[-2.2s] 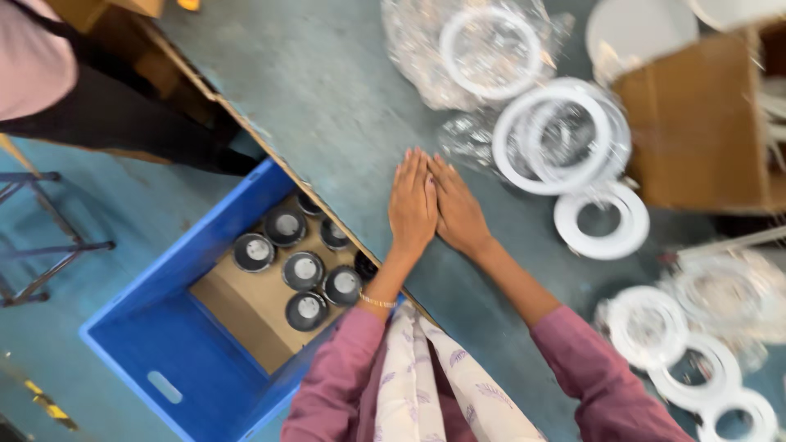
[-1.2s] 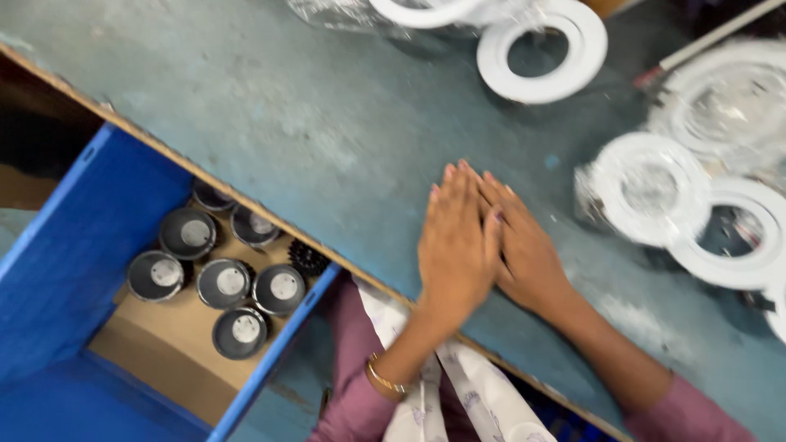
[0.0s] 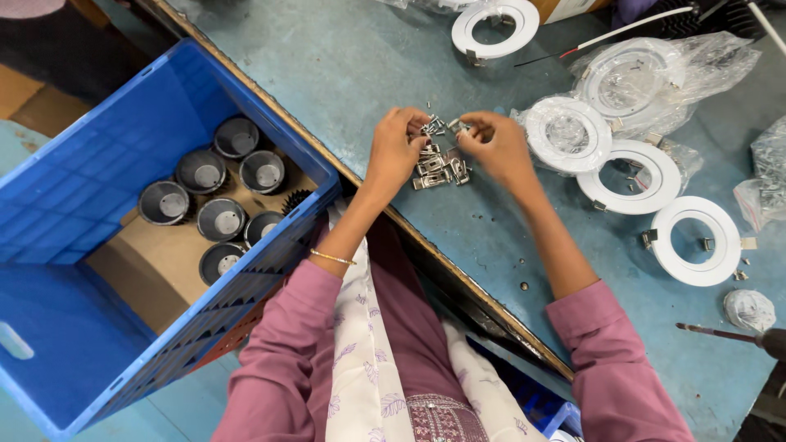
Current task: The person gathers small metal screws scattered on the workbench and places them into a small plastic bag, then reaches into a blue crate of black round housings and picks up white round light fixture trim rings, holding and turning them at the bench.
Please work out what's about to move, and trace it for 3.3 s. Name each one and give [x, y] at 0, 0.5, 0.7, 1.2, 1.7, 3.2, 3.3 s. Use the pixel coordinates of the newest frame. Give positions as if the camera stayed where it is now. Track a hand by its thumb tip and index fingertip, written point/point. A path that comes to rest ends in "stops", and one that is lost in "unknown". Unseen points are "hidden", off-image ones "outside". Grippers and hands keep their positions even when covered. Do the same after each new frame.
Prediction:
bunch of metal spring clips: [430, 167] [430, 167] [426, 148] [439, 126] [402, 141] [383, 156] [403, 158]
bunch of metal spring clips: [457, 126] [474, 123] [488, 129] [483, 150] [500, 136] [466, 133] [486, 126]
left hand: [425, 139]/[424, 122] [421, 120]/[422, 109] [423, 144]/[426, 130] [443, 126]/[433, 116] [419, 108]/[417, 119] [375, 132]/[384, 148] [399, 135]/[400, 145]
right hand: [461, 138]/[460, 124] [492, 109]/[488, 114] [497, 115]/[500, 121] [467, 166]/[481, 163] [483, 120]/[486, 121] [452, 145]/[449, 137] [477, 118]/[474, 116]

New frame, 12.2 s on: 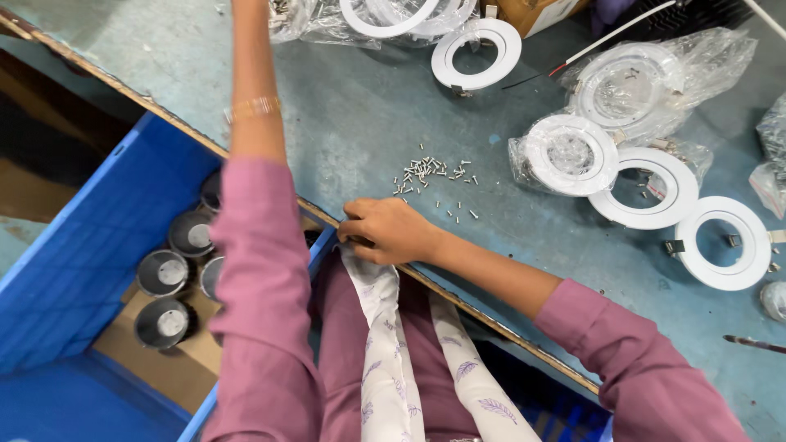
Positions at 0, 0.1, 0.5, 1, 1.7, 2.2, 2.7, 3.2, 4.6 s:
right hand: [355, 246]/[348, 238] [353, 241]/[348, 232] [377, 198]/[371, 150] [492, 184]/[487, 176] [482, 182]/[479, 176] [460, 195]/[459, 185] [456, 194]/[452, 186] [460, 144]/[456, 139] [452, 147]/[457, 145]

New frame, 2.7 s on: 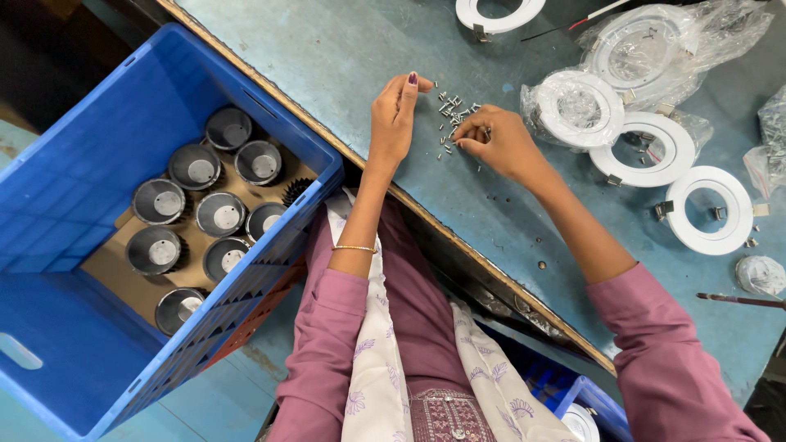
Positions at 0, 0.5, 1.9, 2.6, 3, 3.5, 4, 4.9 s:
handful of small metal screws: hidden hidden hidden hidden hidden hidden [452, 61] [419, 104]
left hand: [411, 77]/[426, 86] [413, 75]/[428, 84] [415, 74]/[431, 83] [415, 72]/[431, 81] [416, 71]/[432, 80] [415, 71]/[432, 80] [400, 63]/[433, 64] [391, 74]/[423, 64]
right hand: [462, 145]/[459, 138] [472, 95]/[469, 91] [463, 102]/[468, 101] [452, 100]/[451, 96] [452, 89]/[452, 88] [457, 105]/[457, 100] [438, 78]/[436, 67] [463, 96]/[465, 89]

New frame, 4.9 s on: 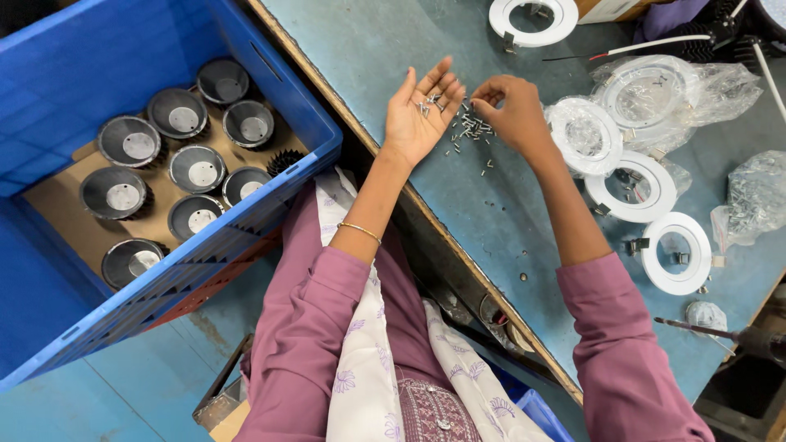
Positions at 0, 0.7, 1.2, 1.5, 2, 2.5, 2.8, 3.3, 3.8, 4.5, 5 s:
handful of small metal screws: [431, 103] [427, 101] [428, 99] [428, 100] [437, 104] [433, 101] [433, 100] [433, 100] [432, 100] [429, 100] [362, 5]
left hand: [410, 66]/[444, 64] [393, 55]/[453, 47] [393, 55]/[452, 48] [394, 55]/[452, 48] [413, 56]/[471, 60] [422, 66]/[461, 57] [420, 64]/[461, 57] [419, 62]/[462, 56] [417, 61]/[461, 55] [412, 60]/[456, 55] outside
right hand: [475, 105]/[478, 99] [475, 122]/[473, 113] [473, 127]/[478, 123] [473, 132]/[479, 126] [475, 89]/[477, 85] [494, 127]/[490, 116] [490, 129]/[491, 121] [500, 108]/[502, 106] [497, 107]/[492, 99] [488, 107]/[485, 107] [480, 119]/[480, 116]

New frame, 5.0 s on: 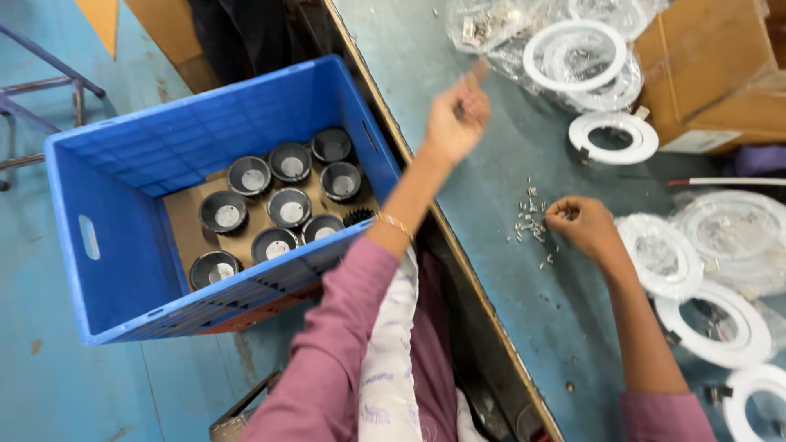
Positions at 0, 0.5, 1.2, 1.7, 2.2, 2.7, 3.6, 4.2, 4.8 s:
handful of small metal screws: [461, 110] hidden hidden [500, 215] [513, 220] hidden hidden hidden hidden
right hand: [550, 220]/[551, 217] [559, 195]/[551, 200] [543, 190]/[537, 191] [549, 217]/[539, 206] [536, 225]/[525, 208] [560, 191]/[553, 182] [526, 184]/[522, 179] [535, 212]/[535, 203] [542, 200]/[545, 195]

